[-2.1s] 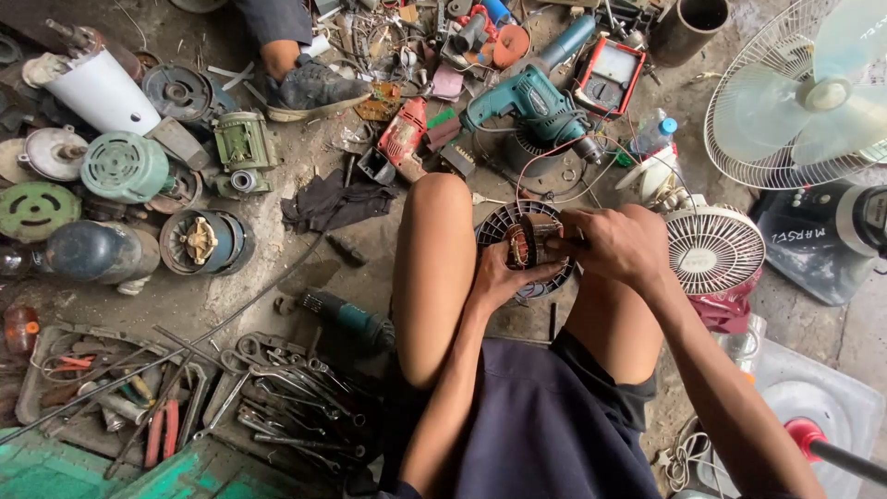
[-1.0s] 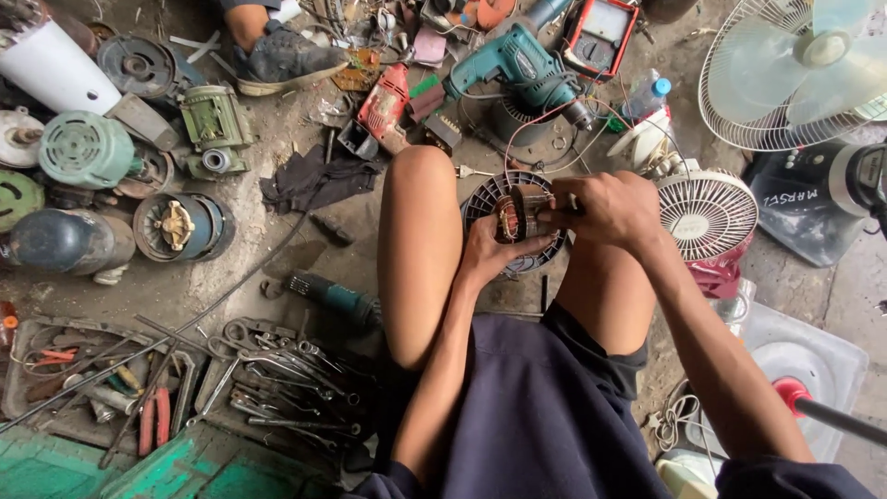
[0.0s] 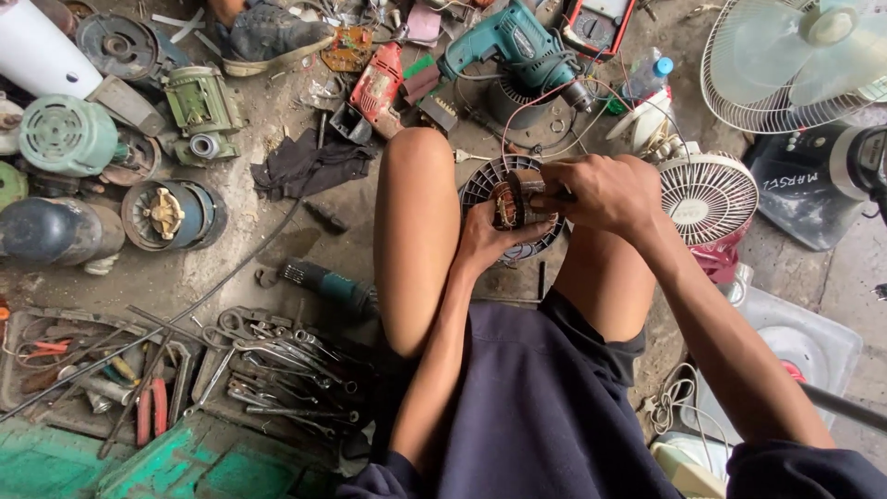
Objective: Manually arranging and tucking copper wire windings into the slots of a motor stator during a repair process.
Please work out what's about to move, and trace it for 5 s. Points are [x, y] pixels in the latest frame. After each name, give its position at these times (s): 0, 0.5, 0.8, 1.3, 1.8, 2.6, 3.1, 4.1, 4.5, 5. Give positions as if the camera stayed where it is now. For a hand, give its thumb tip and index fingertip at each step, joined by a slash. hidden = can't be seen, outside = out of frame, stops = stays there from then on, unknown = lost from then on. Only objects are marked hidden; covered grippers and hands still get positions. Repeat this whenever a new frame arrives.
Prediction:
small metal scraper blade: [552, 193] [546, 196] [546, 195] [552, 196] [566, 189] [596, 200] [576, 211] [553, 193] stops
left hand: [550, 229]/[536, 210] [549, 229]/[534, 214] [551, 232]/[536, 209] [553, 230]/[537, 216] [545, 233]/[532, 209] [555, 221]/[517, 227] [543, 216]/[518, 228] [529, 231]/[516, 226] [528, 227]/[517, 223] [519, 241]/[511, 232]
right hand: [550, 205]/[561, 192] [542, 209]/[554, 198] [539, 202]/[553, 196] [542, 210]/[557, 201] [546, 207]/[571, 197] [579, 195]/[586, 189] [563, 208]/[575, 217] [537, 184]/[563, 204] [532, 186]/[555, 205] [532, 189]/[557, 209]

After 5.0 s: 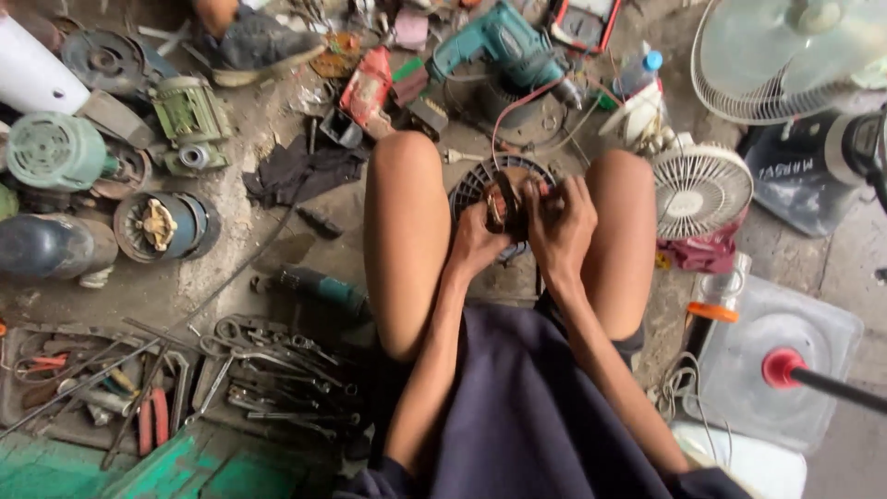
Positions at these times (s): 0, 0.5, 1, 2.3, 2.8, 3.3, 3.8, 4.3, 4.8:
copper-wound motor stator: [511, 205] [518, 205] [517, 209] [512, 212] [514, 212] [508, 201] [519, 196] [517, 209] [526, 222]
small metal scraper blade: [539, 191] [545, 225] [548, 197] [536, 183] [536, 207] [527, 165] [554, 149] [596, 203] [605, 211]
left hand: [511, 237]/[503, 228] [533, 239]/[509, 230] [527, 235]/[507, 230] [525, 237]/[517, 217] [518, 235]/[511, 225] [529, 230]/[517, 209] [534, 229]/[518, 214] [535, 250]/[511, 232] [504, 185]/[500, 172]
right hand: [523, 184]/[548, 203] [533, 220]/[552, 241] [535, 186]/[551, 208] [521, 176]/[547, 191] [520, 202]/[547, 218] [510, 158]/[537, 168] [537, 146]/[556, 158] [581, 195]/[585, 208] [592, 203]/[587, 213]

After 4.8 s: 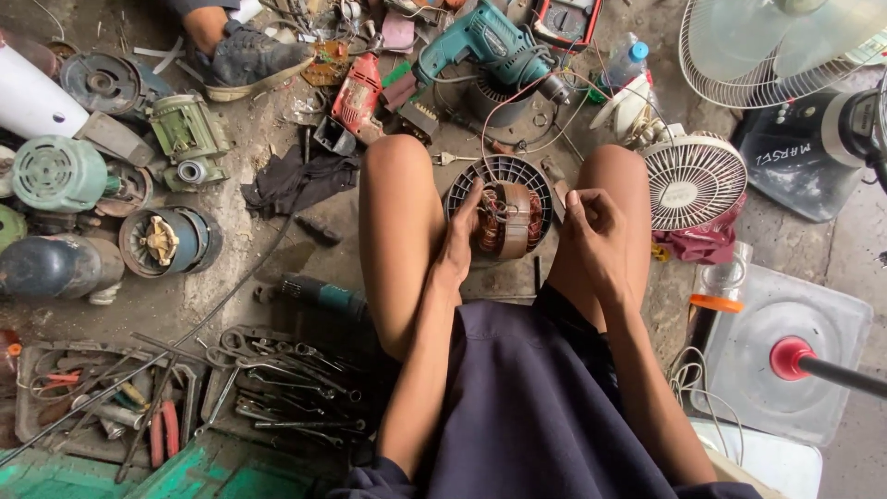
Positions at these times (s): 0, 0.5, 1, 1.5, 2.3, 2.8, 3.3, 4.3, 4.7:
copper-wound motor stator: [507, 220] [516, 211] [509, 216] [505, 209] [501, 194] [502, 203] [499, 211] [505, 203] [507, 216]
small metal scraper blade: [582, 205] [571, 202] [531, 184] [515, 205] [512, 190] [519, 183] [518, 192] [517, 205] [525, 197]
left hand: [480, 185]/[481, 174] [544, 191]/[512, 221] [490, 181]/[492, 226] [491, 184]/[491, 226] [490, 175]/[494, 209] [491, 181]/[501, 208] [482, 185]/[496, 211] [490, 179]/[502, 210] [485, 187]/[499, 221]
right hand: [568, 197]/[566, 208] [554, 199]/[561, 203] [514, 179]/[535, 186] [493, 210]/[520, 226] [503, 190]/[522, 204] [505, 171]/[527, 189] [502, 179]/[526, 193] [498, 203]/[519, 221] [512, 187]/[533, 202]

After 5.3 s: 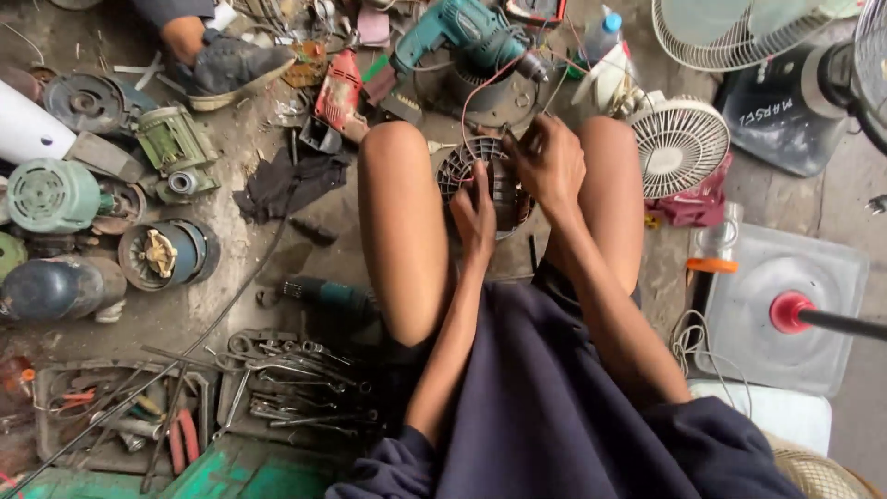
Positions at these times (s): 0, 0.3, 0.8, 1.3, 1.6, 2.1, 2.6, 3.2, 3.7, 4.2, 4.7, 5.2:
small metal scraper blade: [520, 144] [570, 144] [526, 159] [519, 184] [509, 183] [507, 160] [519, 168] [510, 191] [508, 157] [504, 186] [506, 171] [513, 172]
left hand: [481, 162]/[495, 197] [484, 159]/[494, 197] [482, 157]/[493, 194] [483, 164]/[491, 199] [478, 166]/[492, 197] [478, 164]/[491, 195] [518, 191]/[500, 211] [512, 216]/[498, 200] [509, 218]/[492, 199] [509, 203]/[493, 193] [511, 214]/[492, 191] [519, 204]/[500, 191]
right hand: [506, 141]/[529, 151] [554, 140]/[564, 157] [510, 149]/[531, 165] [500, 185]/[525, 198] [491, 187]/[516, 183] [495, 157]/[517, 163] [505, 168]/[529, 177] [495, 194]/[519, 205] [495, 154]/[519, 161] [486, 188]/[515, 201] [493, 172]/[518, 180] [500, 170]/[524, 179]

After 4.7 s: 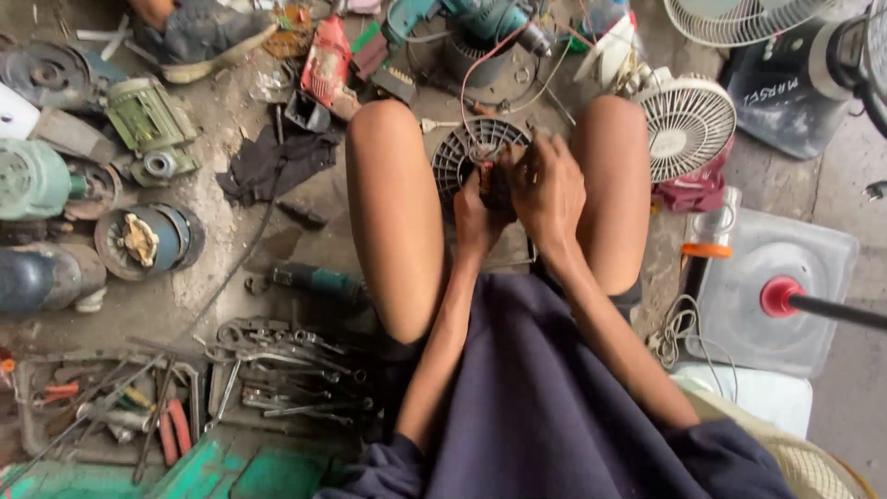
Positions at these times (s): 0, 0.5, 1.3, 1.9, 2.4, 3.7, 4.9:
small metal scraper blade: [517, 157] [525, 158] [528, 131] [521, 171] [530, 161] [521, 171] [505, 166]
left hand: [520, 202]/[500, 177] [529, 191]/[509, 177] [534, 194]/[511, 173] [522, 181]/[504, 174] [537, 181]/[521, 173] [542, 200]/[507, 175] [534, 200]/[505, 176]
right hand: [503, 158]/[530, 167] [511, 156]/[536, 165] [519, 133]/[537, 135] [507, 176]/[529, 183] [510, 166]/[533, 163] [528, 179]/[527, 181] [520, 176]/[520, 180]

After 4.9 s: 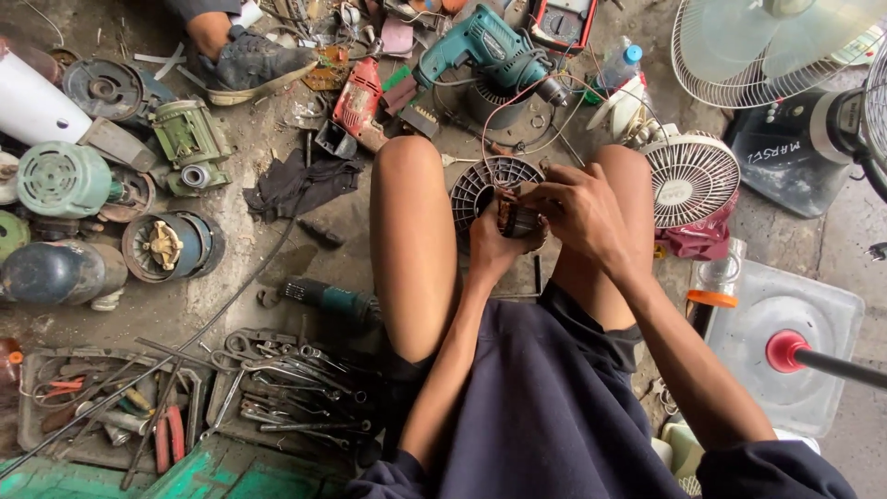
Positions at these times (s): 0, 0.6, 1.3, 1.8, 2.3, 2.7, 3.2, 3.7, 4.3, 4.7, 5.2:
small metal scraper blade: [521, 197] [513, 191] [572, 189] [520, 202] [524, 201] [510, 199] [527, 205] [507, 196] [538, 197] [532, 198] [553, 175]
right hand: [535, 207]/[535, 211] [528, 197]/[529, 206] [581, 197]/[585, 187] [531, 206]/[536, 210] [543, 208]/[543, 211] [521, 202]/[523, 207] [547, 208]/[546, 213] [511, 202]/[517, 203] [546, 205]/[549, 191] [542, 209]/[540, 199] [559, 187]/[551, 183]

